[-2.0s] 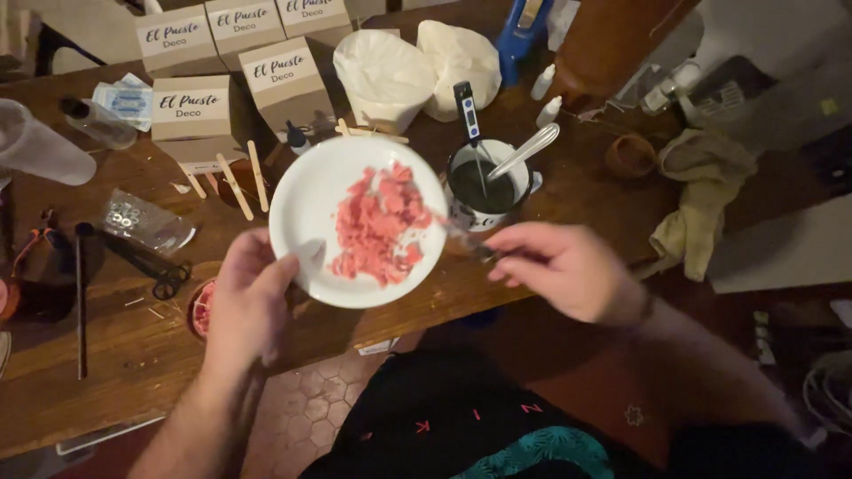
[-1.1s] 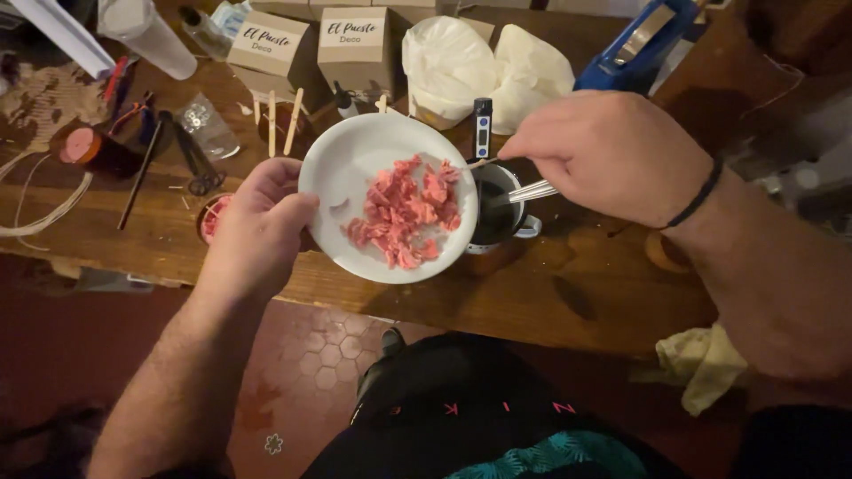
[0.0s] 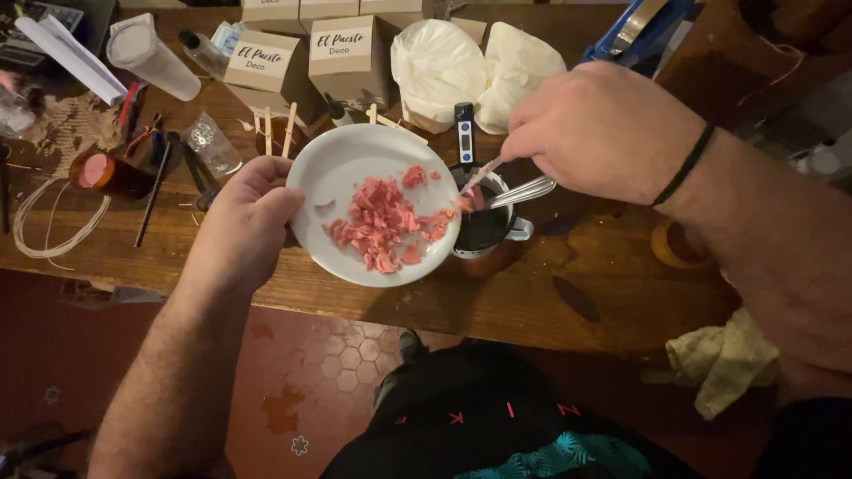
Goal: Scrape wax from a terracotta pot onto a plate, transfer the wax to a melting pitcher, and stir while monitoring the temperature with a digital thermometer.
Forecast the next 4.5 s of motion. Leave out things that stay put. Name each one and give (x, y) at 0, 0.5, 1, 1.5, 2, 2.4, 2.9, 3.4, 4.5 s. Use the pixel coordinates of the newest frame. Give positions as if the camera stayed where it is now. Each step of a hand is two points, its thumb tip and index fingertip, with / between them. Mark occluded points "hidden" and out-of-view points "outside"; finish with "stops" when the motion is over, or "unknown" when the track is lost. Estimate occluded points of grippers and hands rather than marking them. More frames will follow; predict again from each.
white plate: (374, 205) (378, 215) (369, 216) (378, 222) (382, 216) (381, 210) (379, 205) (377, 202) (380, 196)
black-handled knife: (490, 166) (468, 178) (484, 184) (448, 169) (446, 171) (462, 173) (472, 181) (457, 200) (468, 188)
pink wax shavings: (383, 222) (383, 234) (377, 237) (383, 241) (388, 235) (385, 228) (380, 224) (377, 218) (380, 213)
left hand: (297, 203)/(309, 186) (302, 206)/(317, 189) (293, 205)/(307, 185) (302, 208)/(320, 188) (308, 197)/(326, 179) (304, 194)/(320, 180) (301, 190)/(320, 176) (301, 184)/(317, 173) (302, 177)/(322, 165)
right hand: (534, 146)/(514, 160) (503, 163)/(498, 180) (528, 170)/(532, 195) (492, 156)/(496, 176) (478, 160)/(489, 175) (486, 159)/(503, 188) (503, 171)/(509, 192) (504, 176)/(509, 205) (509, 166)/(516, 195)

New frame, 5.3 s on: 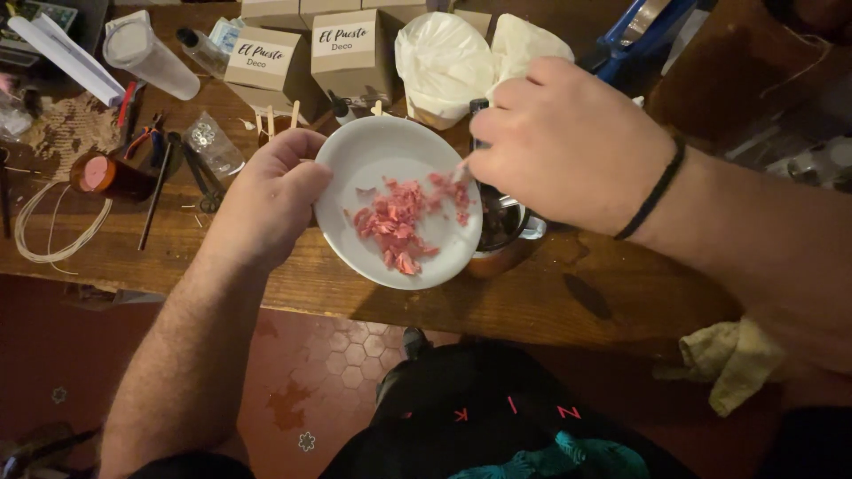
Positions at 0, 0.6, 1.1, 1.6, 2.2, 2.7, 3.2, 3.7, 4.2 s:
black-handled knife: (462, 169) (478, 178) (482, 175) (431, 183) (455, 199) (484, 181) (481, 187) (477, 177) (470, 174)
pink wax shavings: (398, 222) (390, 220) (389, 228) (396, 229) (404, 211) (386, 205) (381, 204) (381, 207) (381, 211)
left hand: (322, 178)/(341, 166) (314, 179)/(333, 162) (316, 182)/(339, 167) (319, 183)/(342, 170) (315, 178)/(335, 163) (309, 177)/(328, 163) (304, 180)/(324, 167) (304, 182)/(326, 172) (306, 182)/(328, 173)
right hand: (508, 148)/(511, 177) (526, 159)/(521, 184) (521, 153)/(526, 179) (460, 162)/(481, 201) (484, 185)/(497, 210) (533, 163)/(528, 189) (526, 164)/(531, 194) (521, 154)/(523, 179) (518, 155)/(518, 181)

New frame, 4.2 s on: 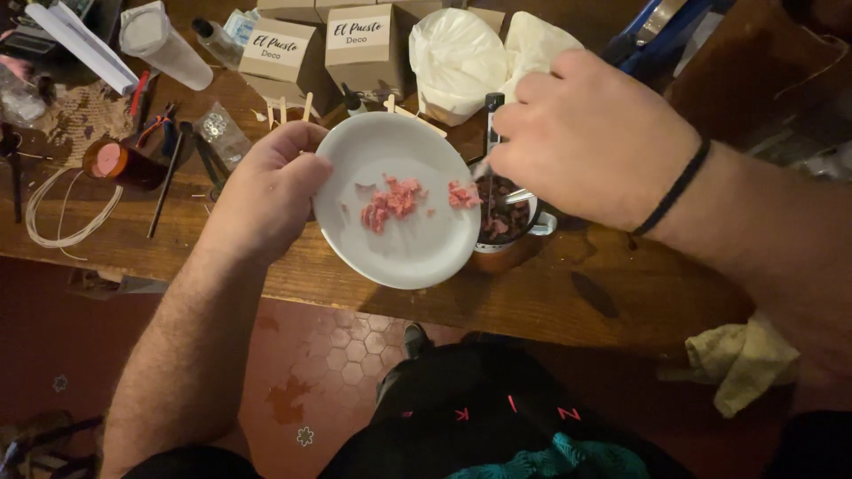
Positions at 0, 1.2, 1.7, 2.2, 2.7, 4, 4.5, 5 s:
white plate: (397, 200) (400, 208) (403, 207) (405, 211) (406, 220) (410, 225) (414, 224) (417, 226)
black-handled knife: (482, 168) (458, 171) (444, 167) (424, 185) (543, 219) (494, 242) (499, 240) (488, 250)
pink wax shavings: (393, 202) (398, 209) (415, 205) (413, 206) (414, 214) (499, 203) stops
left hand: (321, 171)/(342, 162) (326, 179)/(347, 165) (327, 179)/(351, 163) (329, 182)/(351, 170) (338, 193)/(351, 170) (331, 209)/(355, 158) (336, 204)/(361, 155) (338, 206)/(365, 155)
right hand: (531, 150)/(530, 176) (504, 149)/(515, 181) (478, 153)/(492, 185) (460, 201)/(456, 195) (583, 277)/(562, 221) (513, 309)/(509, 259) (507, 313)/(511, 255) (478, 330)/(502, 264)

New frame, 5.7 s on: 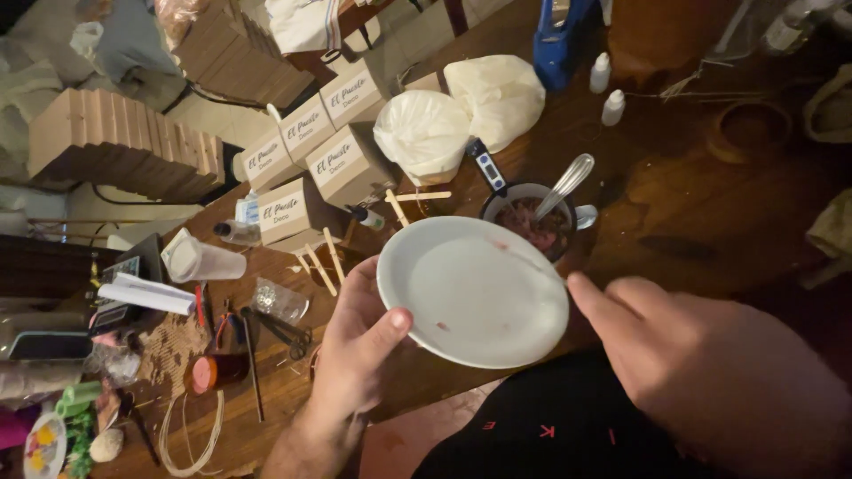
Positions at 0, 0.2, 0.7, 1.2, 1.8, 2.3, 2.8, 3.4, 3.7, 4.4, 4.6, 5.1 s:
white plate: (473, 291) (478, 288) (474, 294) (471, 303) (411, 315) (403, 397) (433, 400) (448, 379) (439, 350) (418, 319) stops
black-handled knife: (552, 277) (534, 350) (557, 258) (564, 253) (572, 235) (570, 219) (572, 228) (591, 235) (607, 204) (492, 327) (474, 325) (461, 317)
left hand: (403, 314)/(394, 259) (406, 312)/(399, 254) (401, 315)/(398, 260) (395, 323)/(399, 265) (332, 363)/(330, 305) (354, 462)/(345, 407) (404, 464)/(387, 415) (431, 433)/(404, 397) (426, 397)/(401, 369) (420, 380)/(396, 356) (486, 378)/(494, 360) (466, 336)/(489, 345)
right hand: (595, 356)/(586, 288) (595, 427)/(588, 395) (608, 323)/(575, 265) (618, 317)/(583, 260) (644, 265)/(613, 249) (630, 221)/(642, 235) (637, 210)/(597, 224) (678, 210)/(623, 228) (664, 212)/(644, 201) (537, 358)/(511, 333) (511, 368)/(491, 340) (558, 343)/(552, 317)

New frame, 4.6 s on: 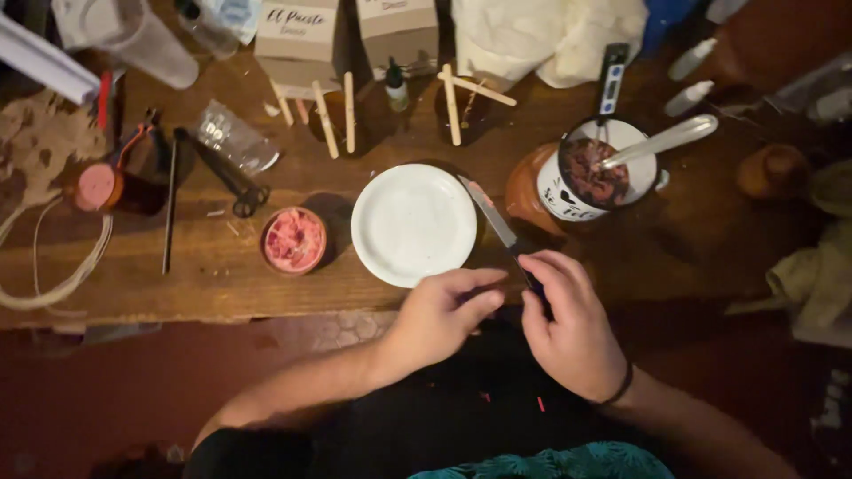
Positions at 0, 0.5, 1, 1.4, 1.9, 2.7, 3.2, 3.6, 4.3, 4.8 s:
black-handled knife: (509, 239) (491, 228) (524, 178) (522, 187) (543, 182) (569, 170) (575, 172) (574, 168) (578, 175) (486, 189)
metal spoon: (660, 142) (660, 142) (657, 150) (658, 154) (712, 156) (729, 179) (694, 194) (709, 170) (693, 200) (716, 183)
left hand: (499, 295)/(506, 282) (492, 248)/(509, 265) (491, 212)/(510, 208) (496, 228)/(499, 198) (509, 219)/(513, 199) (545, 171)/(520, 193) (561, 174)/(538, 192) (548, 172)/(547, 171) (540, 186)/(560, 179) (444, 236)/(470, 194)
right hand: (531, 293)/(524, 260) (593, 282)/(603, 256) (671, 139)/(675, 131) (676, 137)/(668, 137) (743, 136)/(738, 129) (774, 172)/(775, 162) (713, 193)/(717, 186) (741, 164)/(749, 150) (720, 202)/(720, 190) (761, 174)/(769, 168)

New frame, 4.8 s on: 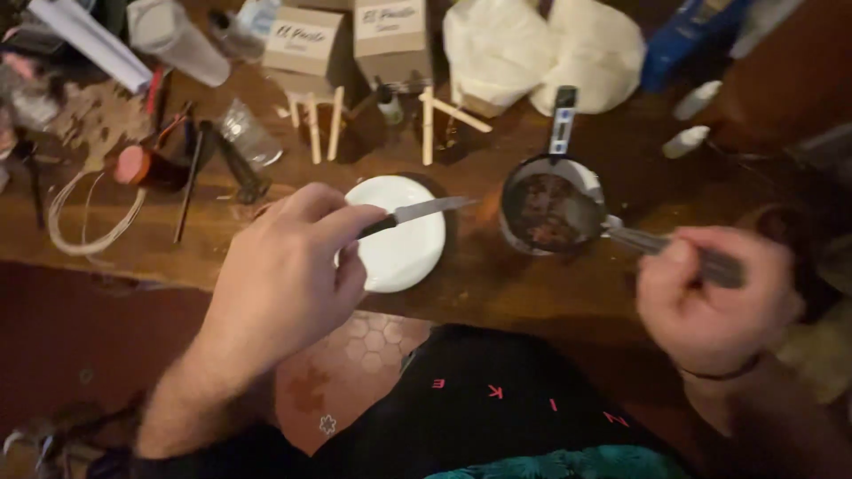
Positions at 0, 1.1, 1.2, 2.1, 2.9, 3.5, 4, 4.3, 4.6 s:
black-handled knife: (402, 214) (371, 242) (367, 242) stops
metal spoon: (642, 239) (602, 220) (590, 211) (592, 197) (585, 183) (580, 187) (578, 218) (582, 187) (582, 205)
digital probe thermometer: (562, 122) (562, 122) (562, 122) (553, 132) (516, 148) (518, 153) (508, 146) stops
left hand: (350, 253)/(381, 218) (345, 273)/(353, 251) (343, 272)/(352, 247) (537, 120)/(557, 88) (498, 154)/(517, 109) (501, 156)/(520, 114) (491, 150)/(510, 105) stops
right hand: (683, 237)/(697, 232) (637, 213)/(637, 207) (626, 204)/(624, 200) (608, 182)/(607, 174) (588, 180)/(573, 184) (602, 174)/(588, 177) (590, 205)/(579, 207) (605, 175)/(591, 178) (597, 192)/(586, 194)

